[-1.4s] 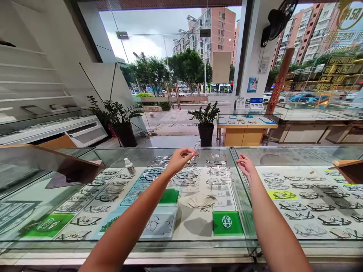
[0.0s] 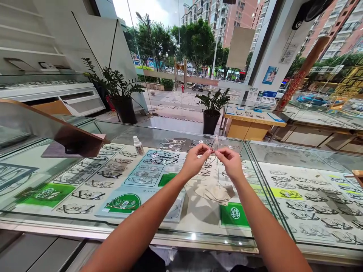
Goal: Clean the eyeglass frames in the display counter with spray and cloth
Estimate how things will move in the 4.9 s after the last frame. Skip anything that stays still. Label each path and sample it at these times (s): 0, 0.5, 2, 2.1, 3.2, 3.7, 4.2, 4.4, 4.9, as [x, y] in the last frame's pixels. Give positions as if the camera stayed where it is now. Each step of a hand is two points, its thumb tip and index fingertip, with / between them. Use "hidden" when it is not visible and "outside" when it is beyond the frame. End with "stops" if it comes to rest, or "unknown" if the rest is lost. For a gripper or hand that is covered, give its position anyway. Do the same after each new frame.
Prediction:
thin metal-framed eyeglasses: [215, 149] [219, 146] [215, 145] [214, 145] [214, 147] [215, 149] [219, 153] [220, 152] [224, 149]
small white spray bottle: [138, 145] [138, 145] [138, 145] [138, 145] [138, 145] [138, 145] [138, 145] [138, 147] [158, 136]
left hand: [213, 150]/[211, 153] [210, 150]/[209, 153] [210, 149]/[210, 151] [208, 148]/[208, 149] [212, 151]/[210, 152] [213, 153]/[215, 154] [145, 139]/[127, 134] [146, 146]/[134, 142] [163, 131]/[162, 131]
right hand: [216, 152]/[216, 154] [232, 147]/[232, 143] [216, 155]/[211, 148] [216, 156]/[212, 148] [209, 158]/[208, 150] [213, 156]/[210, 152] [220, 154]/[215, 152] [219, 154]/[215, 153] [223, 151]/[219, 151]

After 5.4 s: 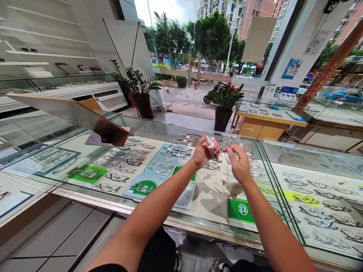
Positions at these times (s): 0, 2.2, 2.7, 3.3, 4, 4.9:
thin metal-framed eyeglasses: [228, 148] [238, 141] [240, 141] [250, 139] [252, 138] [229, 151]
small white spray bottle: [210, 147] hidden [152, 139] stops
beige cleaning cloth: [230, 189] [230, 189] [230, 189] [230, 189] [227, 173] [217, 150]
right hand: [229, 149]/[224, 153] [242, 142]/[237, 144] [242, 142]/[238, 144] [253, 138]/[248, 141] [254, 138]/[248, 141] [231, 146]/[228, 151]

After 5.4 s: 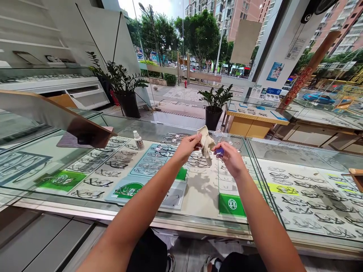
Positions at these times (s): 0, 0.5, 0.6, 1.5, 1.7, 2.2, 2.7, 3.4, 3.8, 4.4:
left hand: [204, 135]/[203, 142] [204, 134]/[207, 141] [204, 135]/[206, 141] [211, 141]/[203, 139] [212, 143]/[206, 139] [211, 155]/[211, 150] [206, 136]/[201, 142] [210, 141]/[201, 138] [214, 145]/[209, 152] [214, 144]/[210, 149]
right hand: [220, 144]/[217, 149] [216, 146]/[213, 152] [215, 147]/[213, 153] [214, 148]/[214, 154] [215, 147]/[213, 152] [215, 147]/[214, 152] [210, 151]/[209, 155] stops

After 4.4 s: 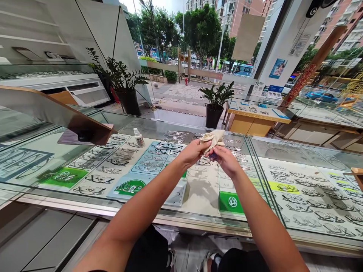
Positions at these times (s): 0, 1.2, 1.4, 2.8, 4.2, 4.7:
thin metal-framed eyeglasses: [211, 150] [211, 146] [211, 147] [211, 146] [203, 166] [207, 155]
beige cleaning cloth: [212, 141] [213, 140] [212, 140] [212, 140] [207, 170] [209, 156]
left hand: [215, 142]/[211, 147] [214, 143]/[212, 144] [216, 144]/[212, 145] [207, 133]/[211, 145] [208, 157]/[205, 161] [212, 156]/[213, 153]
right hand: [213, 148]/[210, 153] [214, 147]/[212, 152] [211, 149]/[210, 155] [214, 147]/[211, 152] [222, 161]/[219, 163] [220, 143]/[219, 144]

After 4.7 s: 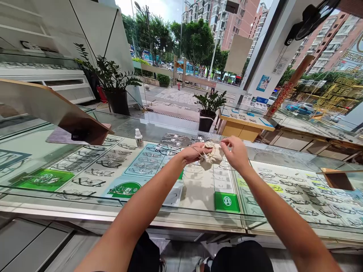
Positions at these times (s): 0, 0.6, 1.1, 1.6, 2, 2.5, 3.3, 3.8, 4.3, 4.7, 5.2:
beige cleaning cloth: [211, 155] [214, 160] [215, 160] [215, 160] [213, 158] [214, 161] [216, 159] [215, 162] [215, 161] [210, 158] [207, 150]
left hand: [215, 154]/[214, 152] [214, 149]/[210, 156] [219, 154]/[216, 157] [219, 149]/[216, 155] [221, 155]/[216, 157] [211, 158]/[214, 155] [221, 153]/[219, 155] [222, 152]/[217, 158] [221, 152]/[217, 156] [221, 153]/[211, 158] [210, 141]/[210, 147]

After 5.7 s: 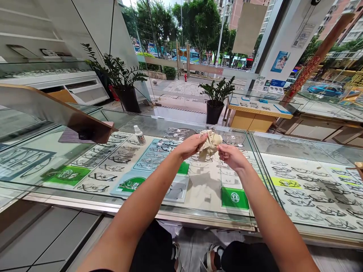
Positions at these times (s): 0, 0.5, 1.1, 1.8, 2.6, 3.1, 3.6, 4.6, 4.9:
thin metal-framed eyeglasses: [212, 144] [211, 145] [208, 146] [212, 148] [213, 148] [211, 149] [210, 151] [217, 154] [211, 153]
left hand: [210, 135]/[213, 143] [205, 137]/[209, 144] [208, 139]/[213, 146] [218, 144]/[214, 144] [219, 145]/[215, 144] [216, 142]/[211, 145] [217, 141]/[213, 142] [215, 143]/[214, 144] [217, 140]/[213, 143]
right hand: [218, 147]/[217, 149] [219, 145]/[218, 148] [215, 148]/[216, 152] [215, 149]/[216, 151] [219, 141]/[223, 154] [213, 149]/[216, 153] stops

